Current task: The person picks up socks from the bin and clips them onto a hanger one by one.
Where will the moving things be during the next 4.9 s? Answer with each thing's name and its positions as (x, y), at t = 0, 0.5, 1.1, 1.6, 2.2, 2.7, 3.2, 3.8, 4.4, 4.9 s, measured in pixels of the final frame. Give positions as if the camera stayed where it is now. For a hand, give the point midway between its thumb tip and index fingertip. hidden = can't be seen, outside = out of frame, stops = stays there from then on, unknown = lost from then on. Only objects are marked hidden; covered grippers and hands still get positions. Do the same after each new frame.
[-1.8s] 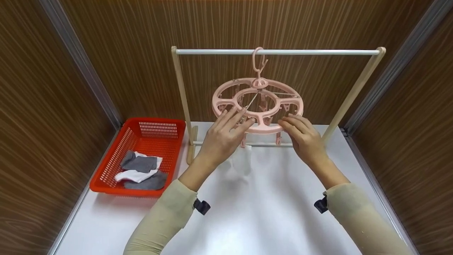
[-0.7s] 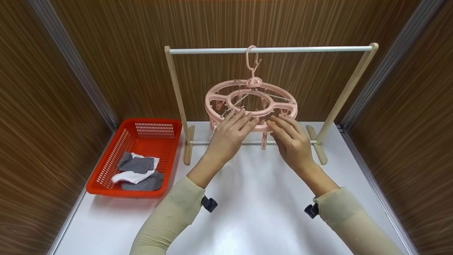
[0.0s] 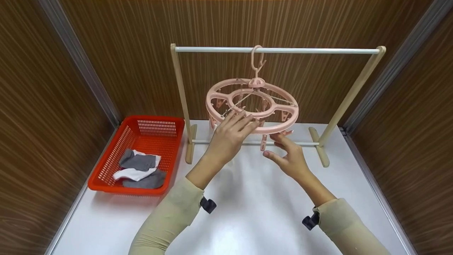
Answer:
left hand: (256, 125) (254, 126) (254, 126) (253, 126) (235, 129) (179, 139) (159, 155) (155, 164) (157, 169) (161, 166)

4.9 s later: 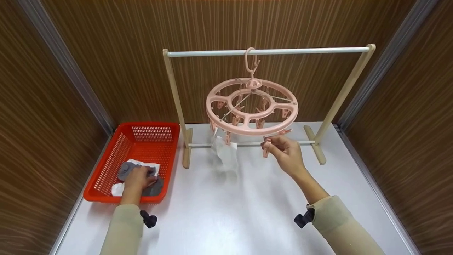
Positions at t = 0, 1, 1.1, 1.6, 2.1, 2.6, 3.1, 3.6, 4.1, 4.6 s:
gray sock: (132, 169) (149, 162) (149, 158) (172, 152) (218, 160) (241, 162) (248, 162) (251, 163) stops
left hand: (158, 173) (150, 159) (150, 155) (169, 143) (208, 146) (236, 150) (248, 151) (253, 150) stops

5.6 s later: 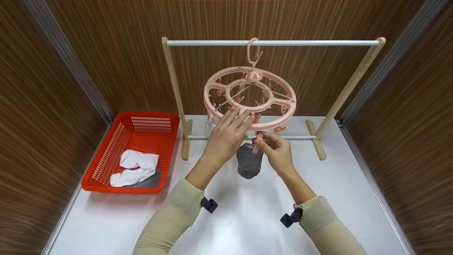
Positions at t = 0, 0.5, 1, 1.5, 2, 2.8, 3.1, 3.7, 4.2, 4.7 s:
left hand: (253, 124) (248, 123) (246, 124) (242, 124) (252, 130) (255, 126) (252, 126) (249, 126) (246, 126) (226, 126)
right hand: (260, 136) (261, 136) (296, 121) (288, 112) (282, 117) (274, 122) (278, 134) (257, 137) stops

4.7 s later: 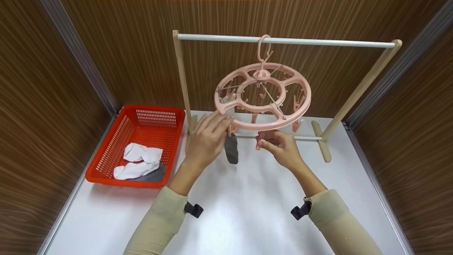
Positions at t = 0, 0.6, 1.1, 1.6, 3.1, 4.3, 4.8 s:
white sock: (143, 154) (143, 154) (143, 154) (150, 150) (156, 155) (159, 141) (170, 137)
left hand: (233, 123) (167, 139) (163, 155) (161, 158) (156, 148) (159, 132) (172, 129)

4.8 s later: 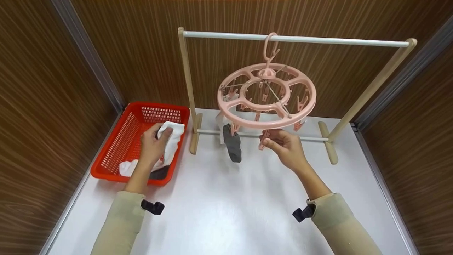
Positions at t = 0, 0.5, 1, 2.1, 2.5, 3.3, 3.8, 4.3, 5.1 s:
white sock: (170, 141) (196, 143) (220, 146) (240, 156) (240, 156) (243, 157) (244, 156) (245, 157) (253, 157)
left hand: (176, 127) (203, 128) (228, 133) (251, 142) (252, 142) (255, 141) (256, 142) (256, 143) (258, 129)

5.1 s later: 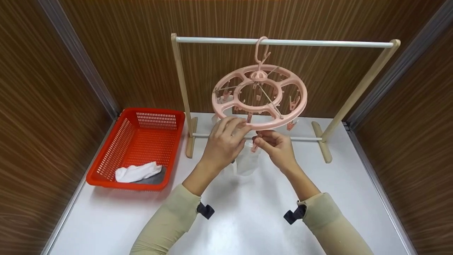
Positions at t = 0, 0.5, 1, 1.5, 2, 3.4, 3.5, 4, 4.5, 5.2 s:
right hand: (260, 135) (258, 137) (261, 137) (291, 130) (294, 114) (274, 124) (273, 124) (277, 127) (272, 134) (259, 136)

